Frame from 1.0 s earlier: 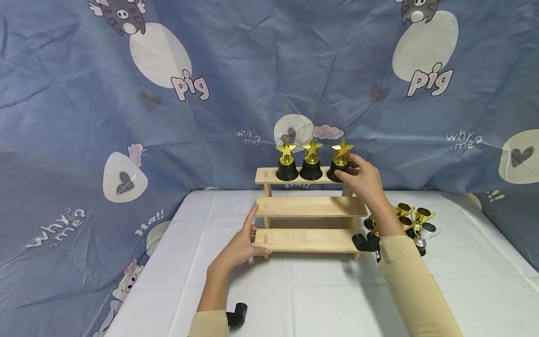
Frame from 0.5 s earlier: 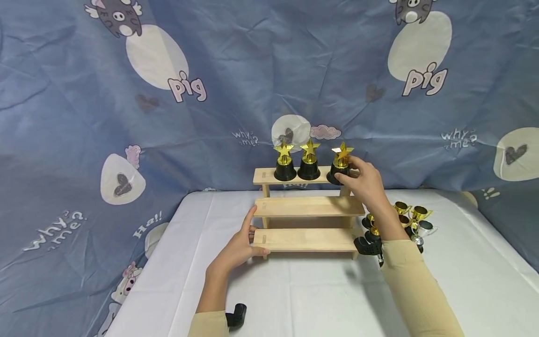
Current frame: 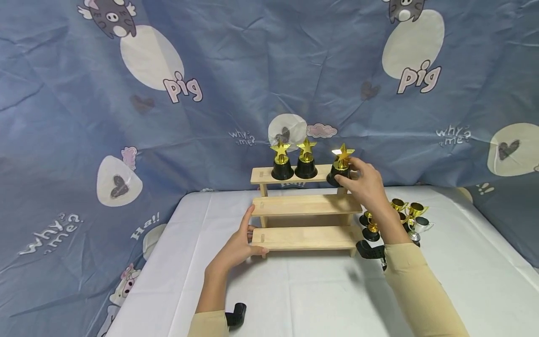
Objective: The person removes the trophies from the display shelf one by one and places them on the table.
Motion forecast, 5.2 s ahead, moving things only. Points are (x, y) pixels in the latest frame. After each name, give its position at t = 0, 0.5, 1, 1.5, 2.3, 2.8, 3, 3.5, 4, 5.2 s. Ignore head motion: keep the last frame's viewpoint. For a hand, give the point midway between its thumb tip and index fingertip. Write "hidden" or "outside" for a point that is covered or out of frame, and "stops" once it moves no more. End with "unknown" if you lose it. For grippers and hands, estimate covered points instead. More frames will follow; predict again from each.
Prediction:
gold star trophy with black base: (340, 167) (344, 171) (351, 177) (356, 189) (365, 209) (372, 219) (374, 221) (382, 232) (379, 241) (378, 245)
right hand: (336, 168) (338, 171) (345, 179) (350, 190) (360, 210) (367, 217) (371, 221) (377, 235) (374, 242) (372, 247)

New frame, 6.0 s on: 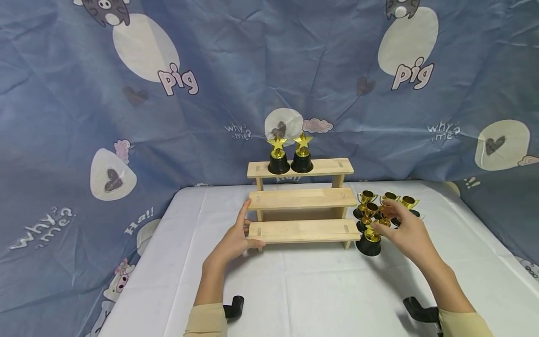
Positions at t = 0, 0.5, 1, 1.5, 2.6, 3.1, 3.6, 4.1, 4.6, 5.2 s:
gold star trophy with black base: (302, 154) (302, 154) (302, 154) (302, 154) (302, 154) (303, 155) (305, 157) (312, 158) (319, 161) (329, 167)
right hand: (370, 211) (353, 195) (335, 179) (324, 169) (299, 134) (297, 138) (299, 140) (308, 140) (315, 145) (327, 149)

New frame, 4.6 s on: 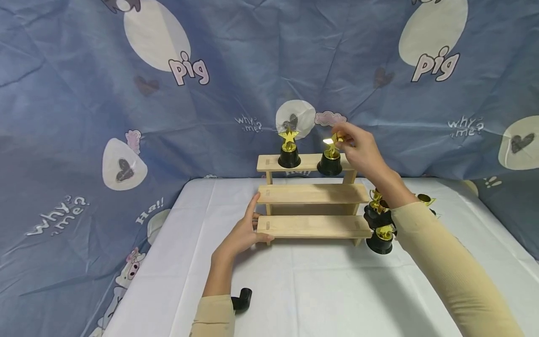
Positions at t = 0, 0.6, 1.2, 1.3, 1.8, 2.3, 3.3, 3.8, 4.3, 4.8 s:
gold star trophy with black base: (331, 156) (342, 163) (359, 170) (361, 172) (377, 180) (388, 192) (412, 203) (418, 208) (422, 217) (414, 227)
right hand: (328, 139) (340, 144) (359, 151) (362, 153) (379, 161) (387, 171) (415, 179) (421, 186) (421, 195) (414, 209)

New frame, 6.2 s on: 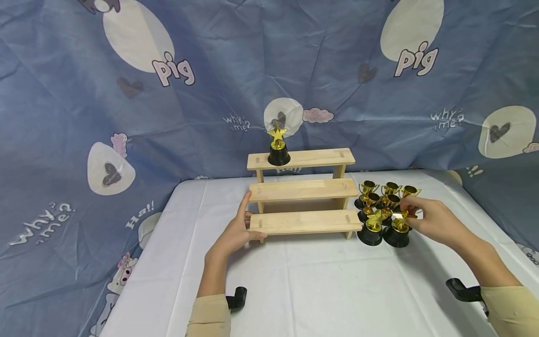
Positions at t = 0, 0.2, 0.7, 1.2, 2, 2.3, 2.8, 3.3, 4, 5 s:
right hand: (397, 215) (397, 214) (395, 216) (389, 203) (364, 183) (351, 182) (333, 176) (319, 170) (303, 159) (284, 140)

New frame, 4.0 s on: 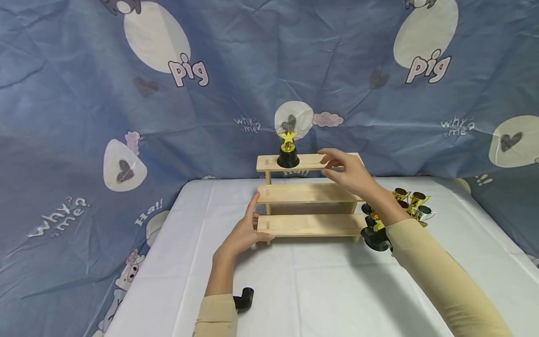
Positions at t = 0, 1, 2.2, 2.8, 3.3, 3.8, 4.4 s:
gold star trophy with black base: (288, 149) (288, 149) (287, 147) (289, 148) (291, 148) (293, 150) (302, 151)
right hand: (313, 161) (295, 142) (281, 131) (281, 132) (284, 133) (285, 135) (295, 134)

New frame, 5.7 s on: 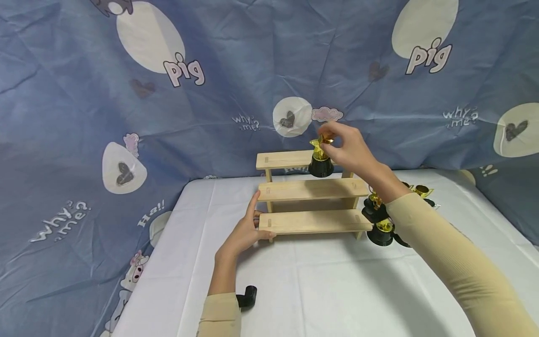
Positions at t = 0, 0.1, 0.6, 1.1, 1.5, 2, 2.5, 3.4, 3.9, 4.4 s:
gold star trophy with black base: (321, 157) (323, 159) (330, 162) (341, 166) (349, 171) (361, 177) (374, 180) (392, 187) (397, 190) (416, 194)
right hand: (313, 140) (315, 141) (324, 143) (335, 146) (344, 151) (357, 157) (370, 161) (388, 166) (395, 170) (414, 172)

